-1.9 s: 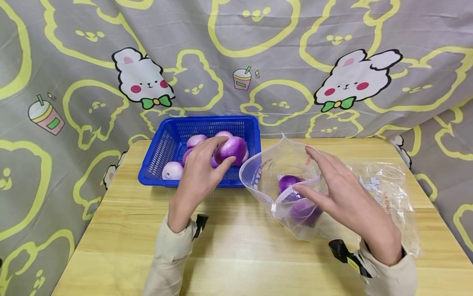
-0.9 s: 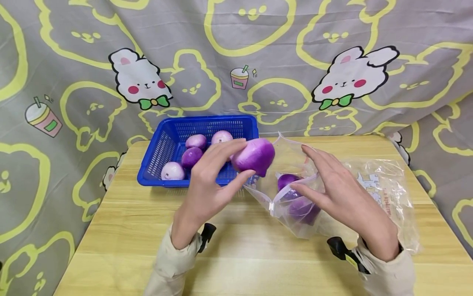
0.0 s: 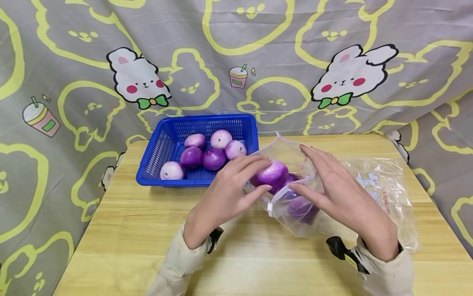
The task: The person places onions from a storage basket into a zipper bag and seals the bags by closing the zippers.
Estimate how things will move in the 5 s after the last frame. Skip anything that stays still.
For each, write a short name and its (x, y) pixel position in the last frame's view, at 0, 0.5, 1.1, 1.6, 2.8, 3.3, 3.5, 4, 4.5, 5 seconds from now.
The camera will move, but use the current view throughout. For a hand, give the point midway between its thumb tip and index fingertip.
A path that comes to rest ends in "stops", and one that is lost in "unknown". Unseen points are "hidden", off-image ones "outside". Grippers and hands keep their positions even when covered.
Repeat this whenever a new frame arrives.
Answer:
clear zipper bag with pink lettering: (285, 187) (285, 194) (279, 200) (283, 194) (275, 191) (275, 190) hidden hidden hidden hidden
purple onion with pale top: (271, 175) (275, 174) (272, 192) (268, 194) stops
dark purple onion: (214, 159) (214, 159) (214, 159) (214, 159) (214, 159) (214, 159) (214, 159) (220, 158) (218, 161) (222, 168)
left hand: (272, 176) (272, 176) (274, 181) (271, 182) (239, 152) (229, 150) (226, 151) (224, 155) (219, 160) (217, 162)
right hand: (297, 165) (287, 174) (277, 181) (287, 171) stops

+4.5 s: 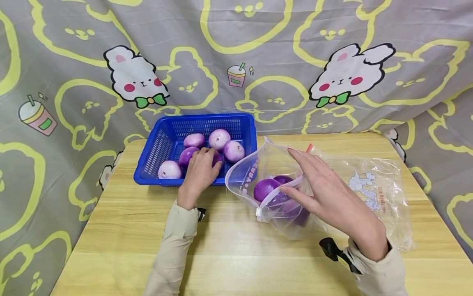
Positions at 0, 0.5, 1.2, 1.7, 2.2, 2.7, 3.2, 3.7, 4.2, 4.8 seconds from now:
dark purple onion: (217, 160) (221, 166) (219, 167) (218, 168) (215, 156) (217, 148) (216, 146) (213, 142) (215, 145) (238, 164)
left hand: (218, 159) (215, 161) (215, 164) (218, 160) (221, 151) (229, 143) (227, 140) (226, 137) (230, 141) (251, 159)

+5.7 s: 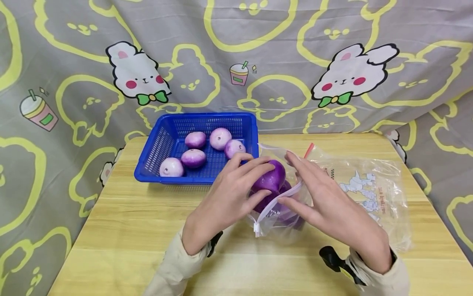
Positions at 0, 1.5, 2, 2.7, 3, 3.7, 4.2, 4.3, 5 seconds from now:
clear zipper bag with pink lettering: (279, 197) (280, 185) (284, 186) (288, 183) (287, 183) (279, 187) (277, 190) (277, 190) (281, 193)
dark purple onion: (269, 177) (297, 173) stops
left hand: (274, 180) (259, 186) (256, 179) (244, 168) (226, 161) (175, 153) (168, 159) (166, 159) (176, 165)
right hand: (284, 176) (306, 184) (317, 172) (323, 174) (327, 176) (318, 180) (312, 182) stops

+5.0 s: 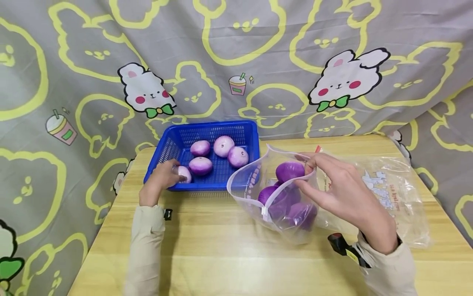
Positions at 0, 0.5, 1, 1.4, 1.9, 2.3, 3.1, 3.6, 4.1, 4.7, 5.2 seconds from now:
clear zipper bag with pink lettering: (275, 193) (276, 194) (276, 194) (276, 193) (270, 195) (271, 195) (270, 206) (268, 208) (257, 228) (269, 200) (267, 193)
dark purple onion: (290, 173) (290, 173) (290, 173) (290, 173) (290, 173) (290, 173) (290, 173) (290, 173) (260, 207) hidden hidden
pale white-purple onion: (182, 174) (181, 168) (191, 160) (201, 157) (192, 159) (205, 169) (236, 187) (233, 201) (231, 238) (250, 206) (255, 190)
left hand: (181, 171) (179, 163) (191, 156) (201, 152) (206, 156) (223, 169) (251, 187) (243, 182) (240, 194) (231, 178) (218, 170)
right hand: (305, 183) (306, 183) (307, 183) (305, 182) (299, 184) (296, 185) (288, 194) (292, 191) (296, 196) (302, 184) (315, 192)

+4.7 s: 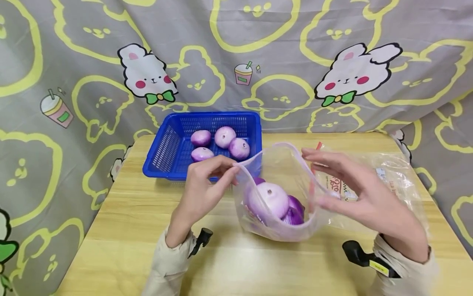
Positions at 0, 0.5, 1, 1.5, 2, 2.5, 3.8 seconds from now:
clear zipper bag with pink lettering: (278, 194) (275, 188) (275, 185) (273, 187) (263, 193) (264, 210) (265, 216)
pale white-purple onion: (268, 201) (270, 185) (270, 175) (269, 179) (254, 184) hidden hidden
left hand: (239, 170) (225, 162) (215, 158) (214, 163) (214, 163) (269, 194) (271, 198)
right hand: (312, 179) (323, 188) (331, 165) (334, 160) (313, 166) (290, 179) (275, 203)

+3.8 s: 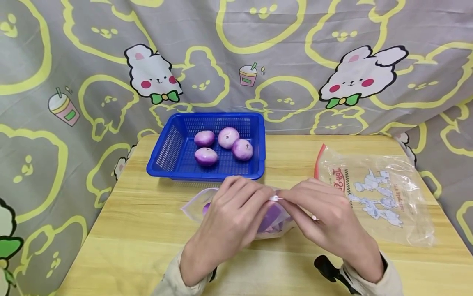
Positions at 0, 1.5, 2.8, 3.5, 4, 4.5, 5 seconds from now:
clear zipper bag with pink lettering: (271, 215) (269, 215) (272, 213) (277, 209) (281, 205) (285, 197) (290, 191)
pale white-purple onion: hidden hidden hidden (251, 206) (254, 204) (256, 202) (260, 199)
left hand: (276, 199) (272, 200) (263, 192) (257, 190) (255, 187) (250, 185) (244, 184)
right hand: (281, 203) (283, 203) (307, 187) (319, 172) (330, 162) (344, 153) (352, 147)

